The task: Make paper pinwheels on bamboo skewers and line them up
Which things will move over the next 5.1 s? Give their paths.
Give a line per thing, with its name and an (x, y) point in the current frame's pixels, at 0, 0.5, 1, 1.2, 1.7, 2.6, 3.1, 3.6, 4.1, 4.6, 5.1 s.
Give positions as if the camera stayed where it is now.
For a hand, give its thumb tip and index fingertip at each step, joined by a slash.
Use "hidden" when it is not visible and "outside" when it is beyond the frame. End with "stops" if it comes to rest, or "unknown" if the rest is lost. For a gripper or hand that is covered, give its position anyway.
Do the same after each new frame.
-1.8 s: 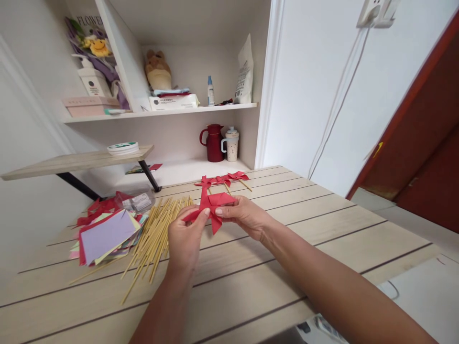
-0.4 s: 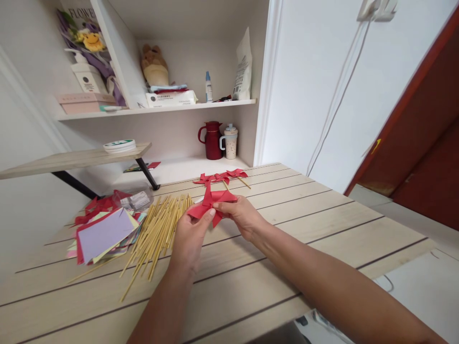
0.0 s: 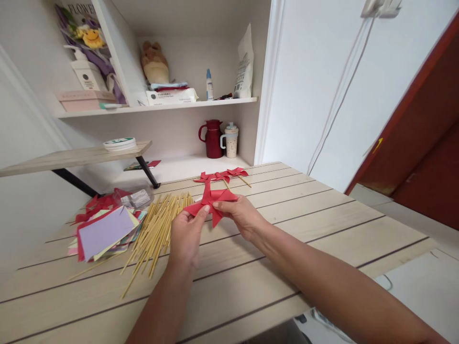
right hand: (213, 205)/(211, 201) (211, 207)/(211, 204) (215, 203)/(217, 185) (218, 199)/(213, 191) (218, 199)/(215, 201) (218, 196)/(217, 197) (216, 201)/(218, 202) (214, 203)/(219, 204) (212, 206)/(221, 210) (214, 204)/(220, 211) (214, 202)/(219, 210)

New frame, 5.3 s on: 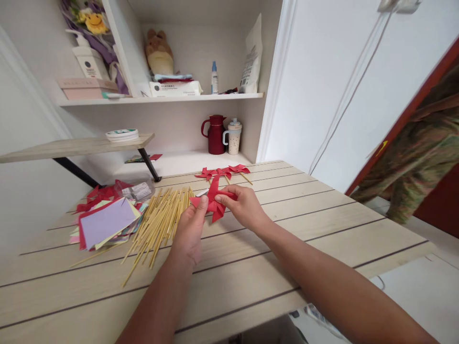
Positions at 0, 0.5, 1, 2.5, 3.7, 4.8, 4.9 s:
red paper pinwheel: (212, 200) (213, 201) (207, 200) (161, 190) (170, 194) (176, 194) (176, 195)
left hand: (209, 195)/(215, 201) (217, 202)/(213, 201) (210, 201)/(206, 201) (165, 195)/(160, 199) (174, 197)/(169, 205) (179, 198)/(174, 202) (180, 198)/(174, 203)
right hand: (217, 196)/(220, 204) (217, 197)/(219, 204) (222, 186)/(216, 194) (215, 209)/(212, 206) (208, 201)/(208, 206) (227, 205)/(224, 206) (226, 209)/(223, 207)

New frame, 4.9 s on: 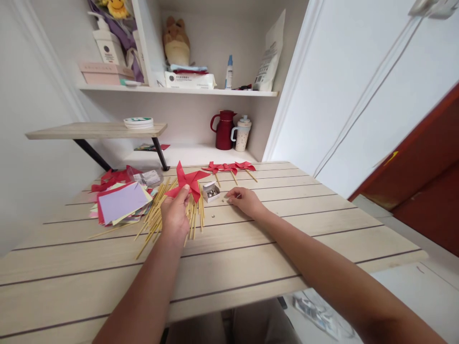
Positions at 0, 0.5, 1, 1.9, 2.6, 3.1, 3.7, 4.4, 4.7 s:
red paper pinwheel: (186, 183) (186, 183) (186, 185) (186, 184) (187, 185) (187, 185) (189, 186) (204, 189) (210, 192)
small metal thumbtack: (223, 201) (223, 201) (221, 200) (221, 203) (220, 202) (220, 202) (220, 199) (219, 192) (218, 194)
left hand: (189, 186)/(184, 190) (190, 185)/(185, 189) (189, 188)/(184, 191) (189, 189)/(184, 192) (190, 188)/(186, 192) (190, 188)/(186, 192) (192, 188)/(187, 191) (204, 191)/(200, 189) (210, 192)/(208, 191)
right hand: (230, 201)/(227, 200) (225, 202)/(223, 200) (224, 202)/(222, 199) (224, 203)/(222, 203) (224, 204)/(222, 203) (224, 204)/(221, 203) (221, 199)/(221, 201) (219, 192)/(220, 193) (216, 199)/(217, 200)

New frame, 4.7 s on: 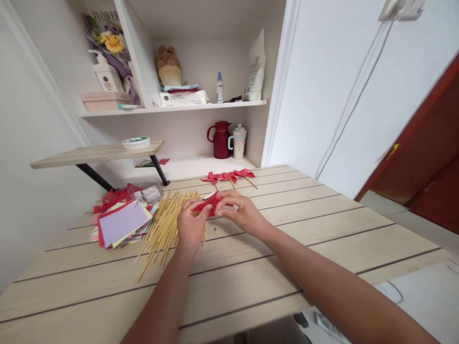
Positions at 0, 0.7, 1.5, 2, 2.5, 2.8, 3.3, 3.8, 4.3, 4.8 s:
right hand: (216, 212)/(217, 213) (219, 208)/(219, 212) (220, 206)/(221, 211) (220, 207)/(221, 211) (220, 206)/(221, 211) (221, 206)/(221, 211) (221, 205)/(221, 210) (221, 206)/(222, 210) (221, 206)/(224, 199) (219, 206)/(219, 204)

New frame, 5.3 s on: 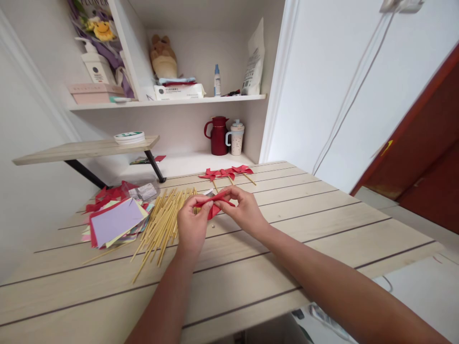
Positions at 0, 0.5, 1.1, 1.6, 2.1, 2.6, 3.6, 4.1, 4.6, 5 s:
red paper pinwheel: (214, 202) (215, 200) (217, 201) (220, 197) (222, 195) (223, 200) (224, 199) (222, 199) (210, 196) (210, 197)
left hand: (210, 202)/(210, 201) (210, 200)/(212, 199) (211, 203)/(215, 204) (212, 204)/(219, 202) (212, 204)/(219, 200) (215, 205)/(223, 201) (215, 206)/(225, 202) (214, 203)/(220, 199) (203, 198)/(200, 195) (204, 198)/(201, 195)
right hand: (217, 203)/(219, 200) (219, 203)/(220, 197) (220, 200)/(225, 205) (222, 202)/(227, 186) (222, 199)/(222, 194) (230, 197)/(229, 206) (235, 194)/(230, 202) (226, 195)/(225, 196) (261, 173)/(249, 177) (268, 223)/(263, 220)

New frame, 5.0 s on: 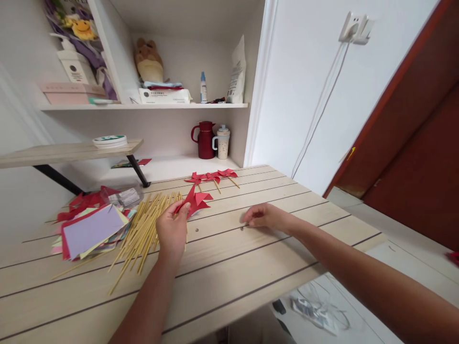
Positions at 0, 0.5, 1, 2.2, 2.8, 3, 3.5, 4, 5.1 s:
right hand: (248, 225)/(244, 223) (244, 229)/(240, 225) (244, 230)/(244, 228) (240, 223)/(239, 227) (238, 230)/(237, 232) (239, 232)/(237, 231) (239, 231)/(236, 232) (236, 231)/(235, 232) (221, 225)/(220, 228)

